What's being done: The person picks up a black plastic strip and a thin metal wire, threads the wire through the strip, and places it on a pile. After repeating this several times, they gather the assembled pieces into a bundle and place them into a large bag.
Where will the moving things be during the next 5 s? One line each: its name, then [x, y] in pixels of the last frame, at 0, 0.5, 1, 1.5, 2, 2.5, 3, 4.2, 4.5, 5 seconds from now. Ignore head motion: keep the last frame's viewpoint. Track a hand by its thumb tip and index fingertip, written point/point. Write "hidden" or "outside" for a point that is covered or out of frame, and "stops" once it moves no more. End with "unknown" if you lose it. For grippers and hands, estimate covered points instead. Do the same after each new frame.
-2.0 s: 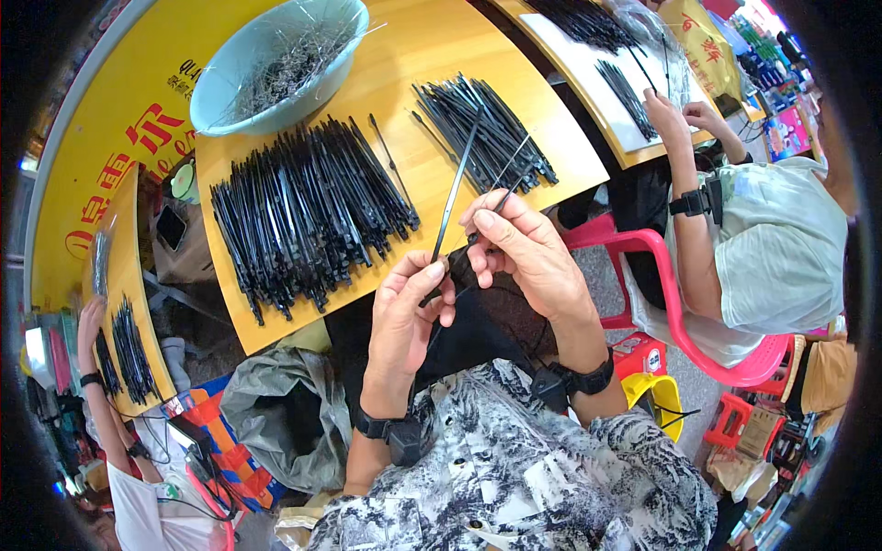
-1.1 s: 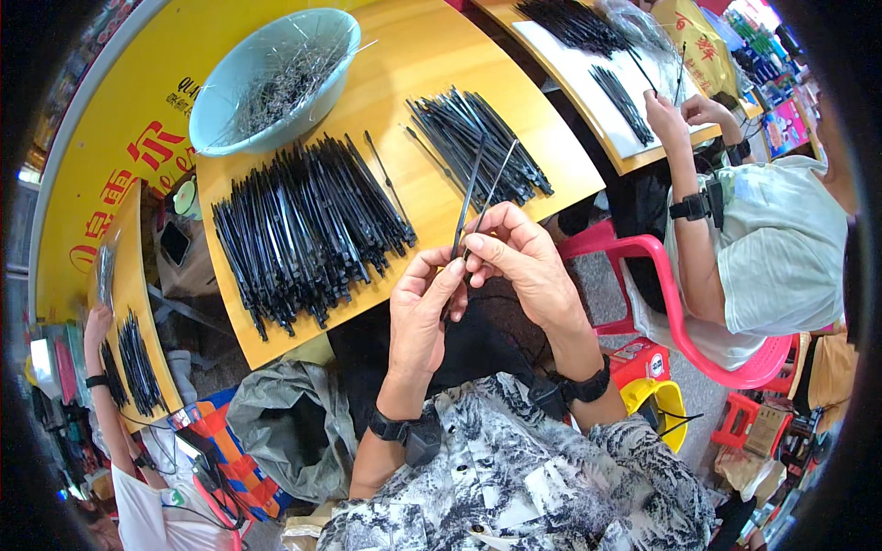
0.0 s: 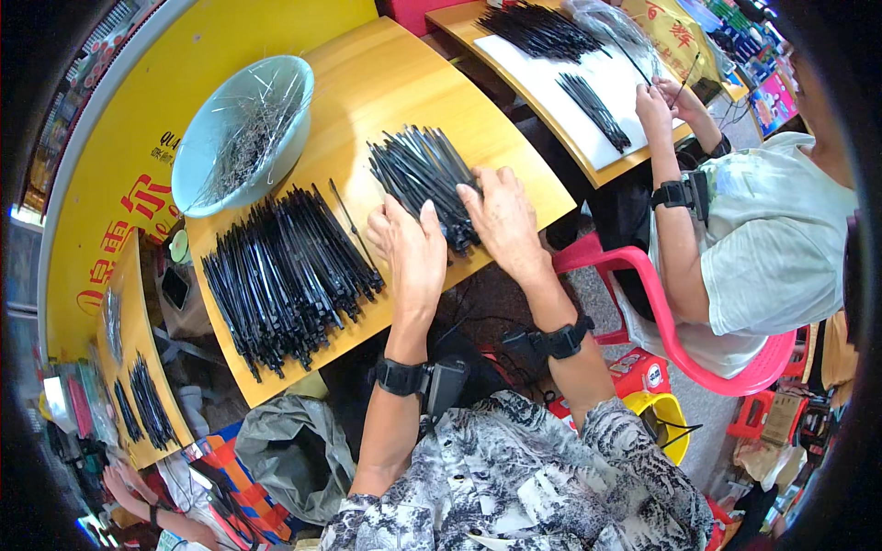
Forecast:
bundle of black strips: [427, 182] [450, 190] [495, 217] [562, 250] [469, 202] [432, 181] [422, 208] [479, 158] [257, 444] [334, 437]
left hand: [429, 208]/[386, 195] [473, 208]/[422, 195] [504, 251]/[463, 210] [527, 303]/[525, 246] [454, 260]/[452, 189] [484, 214]/[428, 157] [462, 201]/[418, 172] [466, 197]/[437, 177] [274, 425]/[278, 407] [322, 430]/[323, 429]
right hand: [465, 190]/[481, 178] [488, 243]/[470, 228] [516, 232]/[501, 242] [521, 269]/[517, 251] [431, 225]/[448, 189] [423, 200]/[426, 184] [407, 222]/[419, 186] [447, 130]/[430, 69] [352, 340]/[333, 331] [310, 410]/[278, 375]

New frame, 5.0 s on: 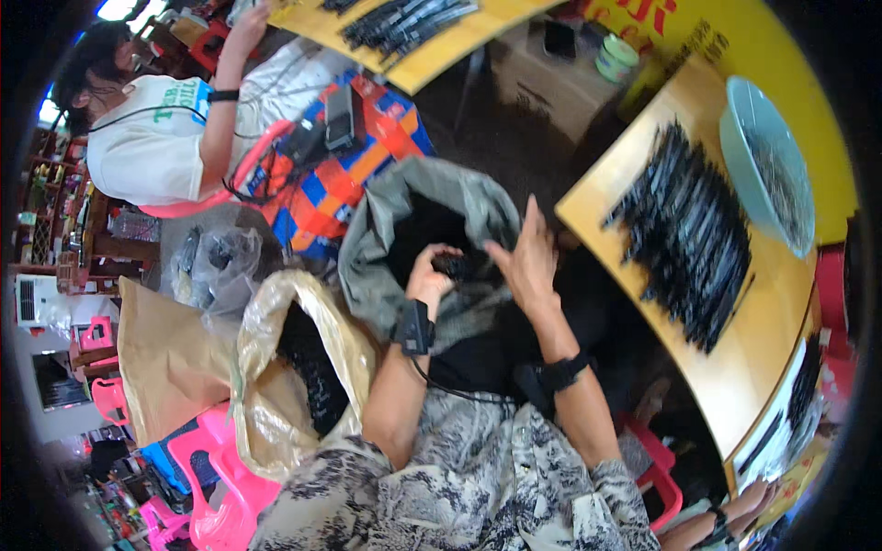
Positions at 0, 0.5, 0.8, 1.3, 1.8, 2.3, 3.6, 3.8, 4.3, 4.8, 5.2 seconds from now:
bundle of black strips: [407, 22] [407, 22] [407, 22] [407, 22] [407, 22] [407, 22] [407, 22] [407, 22] [418, 30] [465, 35] [476, 57]
large grey woven bag: [427, 245] [431, 250] [438, 238] [445, 253] [448, 253] [444, 252] [437, 246] stops
left hand: [448, 244]/[448, 244] [472, 269]/[466, 262] [472, 290]/[468, 286] [477, 314]/[474, 309] [482, 316]/[478, 310] [485, 313]/[482, 305] [455, 92]/[444, 94] [409, 3]/[389, 13] outside/[369, 11] [448, 22]/[422, 34] [464, 25]/[453, 54]
right hand: [504, 247]/[542, 202] [554, 237]/[551, 234] [527, 257]/[521, 257] [556, 257]/[548, 261] [558, 253]/[548, 256] [556, 251]/[556, 253] [485, 237]/[524, 180] [465, 138]/[492, 120] [437, 44]/[447, 58] [453, 25]/[459, 33] [465, 40]/[459, 41]

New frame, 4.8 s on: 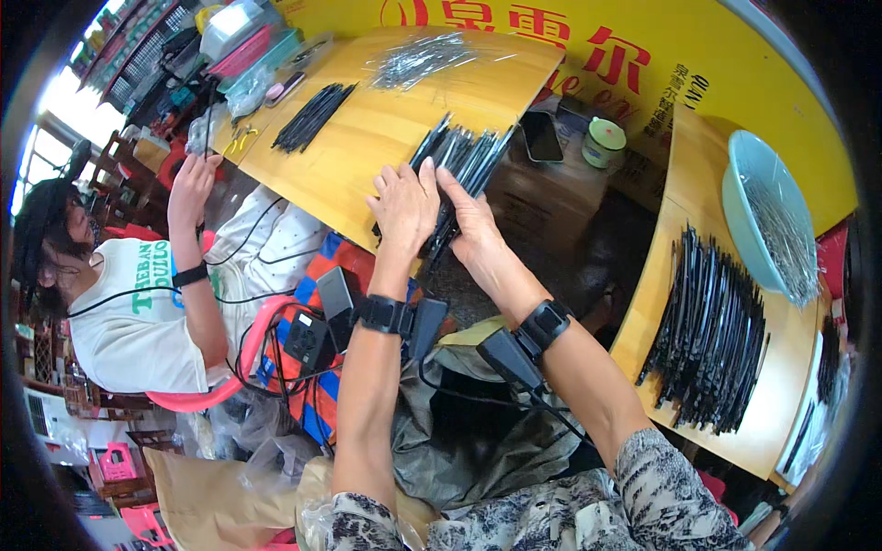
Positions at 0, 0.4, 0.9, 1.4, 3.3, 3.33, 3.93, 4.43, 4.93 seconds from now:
bundle of black strips: [452, 176] [475, 209] [525, 233] [782, 353] [789, 403] [789, 401] [782, 400] [502, 437] [471, 396]
left hand: [431, 165]/[403, 178] [453, 173]/[443, 198] [506, 194]/[507, 210] [782, 399]/[772, 326] [774, 439]/[795, 377] [772, 441]/[794, 375] [783, 451]/[797, 414] [511, 421]/[529, 408] [464, 372]/[475, 374]
right hand: [440, 173]/[444, 171] [460, 195]/[452, 194] [490, 227]/[491, 208] [739, 357]/[749, 329] [750, 408]/[772, 389] [750, 409]/[771, 388] [749, 438]/[791, 420] [548, 440]/[530, 404] [478, 435]/[482, 380]

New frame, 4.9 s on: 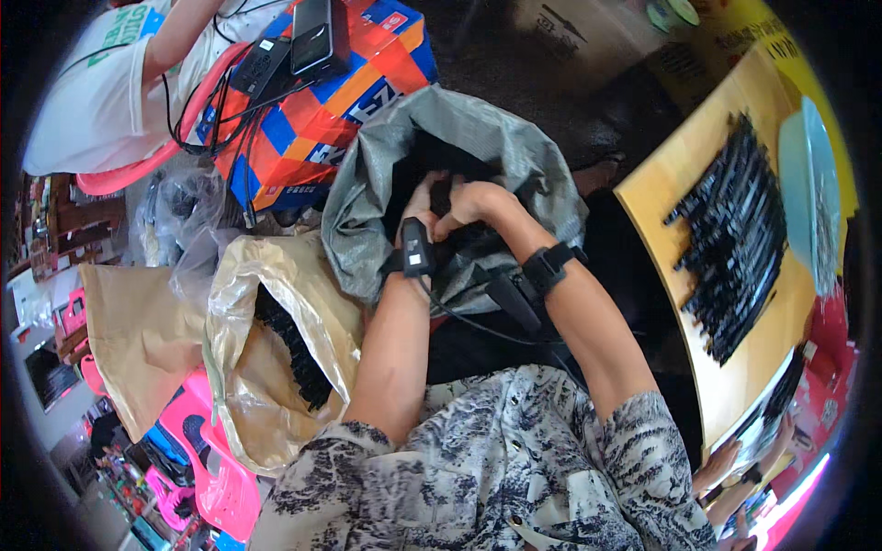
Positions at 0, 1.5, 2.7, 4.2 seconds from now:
large grey woven bag: [452, 200] [428, 215] [462, 222] [450, 213]
left hand: [439, 172]/[450, 179] [388, 293]/[390, 285] [392, 225]/[394, 212] [674, 385]/[679, 379]
right hand: [439, 244]/[459, 183] [540, 232]/[556, 226] [530, 230]/[547, 207] [715, 351]/[721, 354]

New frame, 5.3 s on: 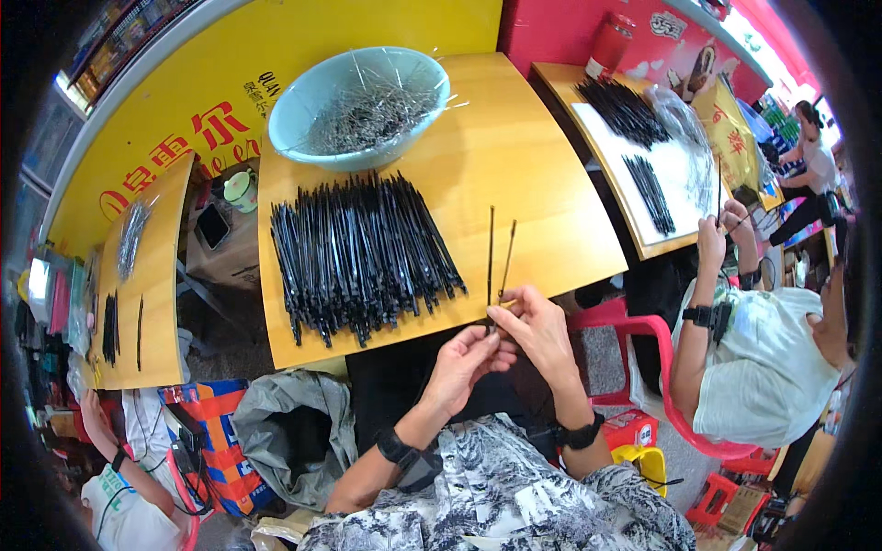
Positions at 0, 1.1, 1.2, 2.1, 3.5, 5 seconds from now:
black hinged strip: [496, 282] [399, 288] [399, 289] [431, 300] [458, 313] [474, 313]
thin metal wire: hidden hidden hidden [437, 112] [447, 147] [526, 272]
left hand: [492, 336]/[502, 336] [436, 336]/[441, 320] [437, 337]/[442, 323] [462, 348]/[463, 333] [472, 347]/[472, 333] [479, 335]/[478, 305]
right hand: [500, 307]/[513, 305] [417, 146]/[412, 161] [409, 143]/[407, 154] [456, 112]/[461, 106] [461, 177]/[459, 183] [514, 290]/[509, 290]

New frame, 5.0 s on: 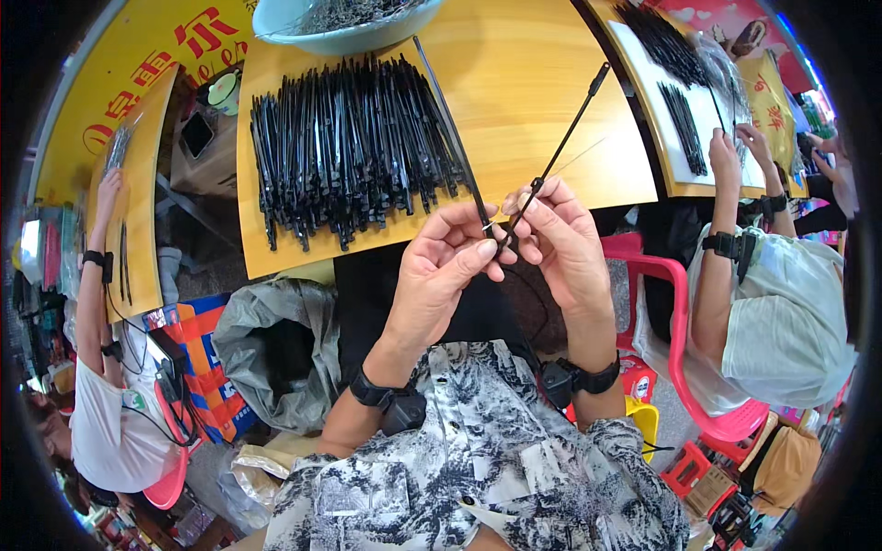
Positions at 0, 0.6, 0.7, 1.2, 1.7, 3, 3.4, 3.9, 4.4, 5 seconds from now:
black hinged strip: [484, 218] [485, 227] [484, 227] [484, 229] [480, 229] [501, 208] [496, 204] [505, 190] [529, 151] [539, 102]
thin metal wire: [551, 176] [529, 186] [530, 183] [522, 180] [520, 184] [556, 161] [550, 157] [541, 154] [526, 137] [536, 99]
left hand: [488, 244]/[489, 208] [484, 250]/[490, 218] [484, 250]/[490, 218] [484, 250]/[488, 220] [480, 250]/[484, 219] [502, 225]/[499, 223] [499, 222]/[494, 218] [503, 216]/[508, 210] [532, 199]/[537, 189] [504, 237]/[507, 213]
right hand: [536, 196]/[528, 195] [524, 203]/[516, 202] [524, 201]/[516, 203] [522, 196]/[514, 203] [522, 196]/[517, 200] [545, 177]/[538, 176] [541, 178]/[533, 171] [527, 190]/[526, 185] [530, 163]/[524, 155] [530, 122]/[546, 108]

